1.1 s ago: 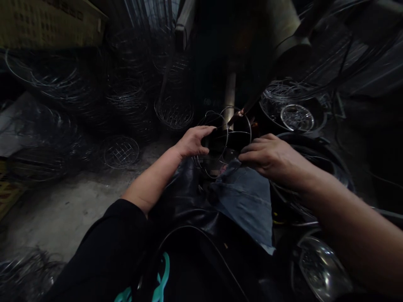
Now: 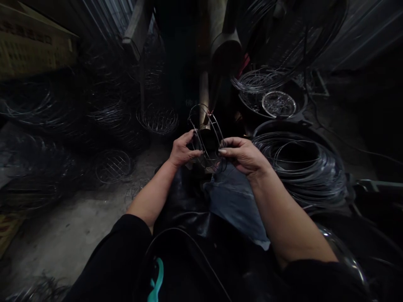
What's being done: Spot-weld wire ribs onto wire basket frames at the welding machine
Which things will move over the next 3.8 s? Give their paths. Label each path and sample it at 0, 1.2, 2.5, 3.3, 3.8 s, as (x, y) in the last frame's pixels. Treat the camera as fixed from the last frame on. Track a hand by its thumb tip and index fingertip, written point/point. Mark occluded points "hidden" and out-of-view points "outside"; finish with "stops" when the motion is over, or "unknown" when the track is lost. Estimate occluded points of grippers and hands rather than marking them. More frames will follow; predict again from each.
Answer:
round wire basket frame: (207, 138) (204, 133) (203, 133) (212, 137) (210, 160)
left hand: (205, 153)/(198, 130) (205, 145)/(196, 127) (203, 139)/(200, 130) (206, 142)/(203, 134) (212, 170)/(200, 157)
right hand: (219, 153)/(222, 147) (220, 150)/(222, 139) (213, 127)/(216, 128) (221, 180)/(224, 169) (203, 196)/(209, 174)

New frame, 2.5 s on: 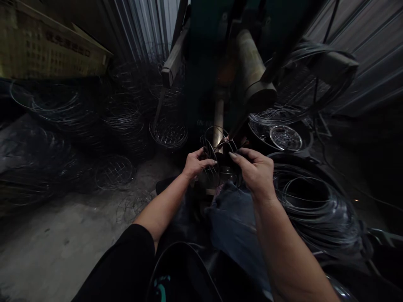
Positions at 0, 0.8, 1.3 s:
round wire basket frame: (219, 156) (225, 161) (222, 185)
left hand: (216, 162)/(213, 152) (219, 165)/(216, 157) (224, 196)/(212, 180)
right hand: (231, 154)/(233, 154) (234, 210)/(237, 197) (210, 223)/(219, 200)

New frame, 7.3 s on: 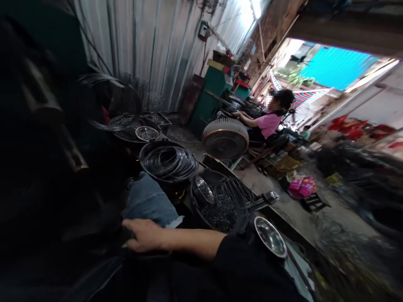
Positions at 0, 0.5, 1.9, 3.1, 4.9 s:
round wire basket frame: hidden (96, 239) (95, 221) stops
thin wire ring: hidden hidden (167, 166) (175, 165) (183, 165)
right hand: (121, 249)/(118, 225) (119, 230)/(116, 220) (177, 150)/(177, 151) (185, 194)/(190, 193) (205, 175)/(207, 176)

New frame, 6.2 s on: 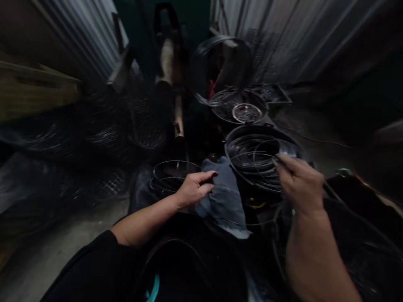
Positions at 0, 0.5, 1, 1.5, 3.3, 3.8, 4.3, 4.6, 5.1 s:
round wire basket frame: (175, 179) (166, 187) (161, 165) (173, 153) (172, 136) (182, 141) (176, 144) (175, 142) (174, 138)
thin wire ring: (244, 183) (161, 177) (156, 157) (171, 144) (172, 132) (183, 137) (176, 140) (175, 137) (175, 134)
left hand: (211, 185)/(219, 176) (154, 194)/(149, 174) (147, 168)/(146, 151) (158, 155)/(164, 148) (169, 151)/(165, 140) (191, 155)/(175, 142) (183, 153)/(173, 144) (183, 151)/(173, 142) (181, 143)/(175, 140)
right hand: (276, 165)/(273, 157) (159, 164)/(155, 164) (167, 152)/(170, 150) (181, 141)/(185, 142) (198, 127)/(203, 124) (199, 144)/(202, 142) (193, 151)/(192, 149) (193, 148)/(193, 147) (188, 137)/(189, 137)

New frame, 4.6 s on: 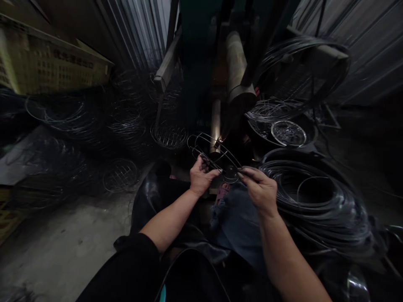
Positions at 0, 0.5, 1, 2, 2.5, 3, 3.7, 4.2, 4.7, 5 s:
left hand: (222, 170)/(208, 154) (222, 161)/(213, 154) (223, 163)/(214, 156) (222, 162)/(214, 152) (215, 160)/(212, 158) (212, 154)/(209, 154) (215, 158)/(211, 159) (207, 148)/(208, 155) stops
right hand: (240, 174)/(239, 171) (238, 159)/(238, 159) (239, 162)/(240, 161) (238, 163)/(239, 162) (242, 173)/(242, 171) (231, 165)/(231, 164) (238, 180)/(240, 177) (232, 165)/(228, 166) (231, 158)/(228, 161) (231, 158)/(228, 160)

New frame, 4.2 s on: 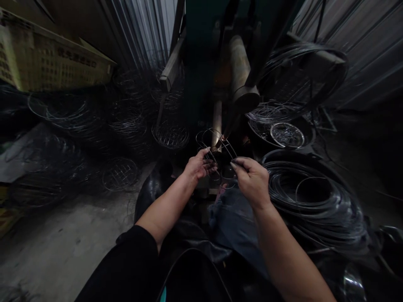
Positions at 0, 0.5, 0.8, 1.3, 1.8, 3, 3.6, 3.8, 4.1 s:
left hand: (209, 147)/(210, 154) (207, 147)/(209, 153) (207, 146)/(210, 153) (213, 170)/(208, 156) (220, 176)/(212, 154) (220, 168)/(213, 150) (215, 157)/(208, 148) (215, 154)/(210, 147) (220, 160)/(216, 151)
right hand: (234, 163)/(230, 164) (233, 157)/(230, 160) (233, 157)/(230, 159) (240, 183)/(241, 178) (233, 179)/(231, 176) (240, 178)/(241, 174) (228, 152)/(225, 154) (226, 147)/(223, 147) (231, 155)/(230, 153)

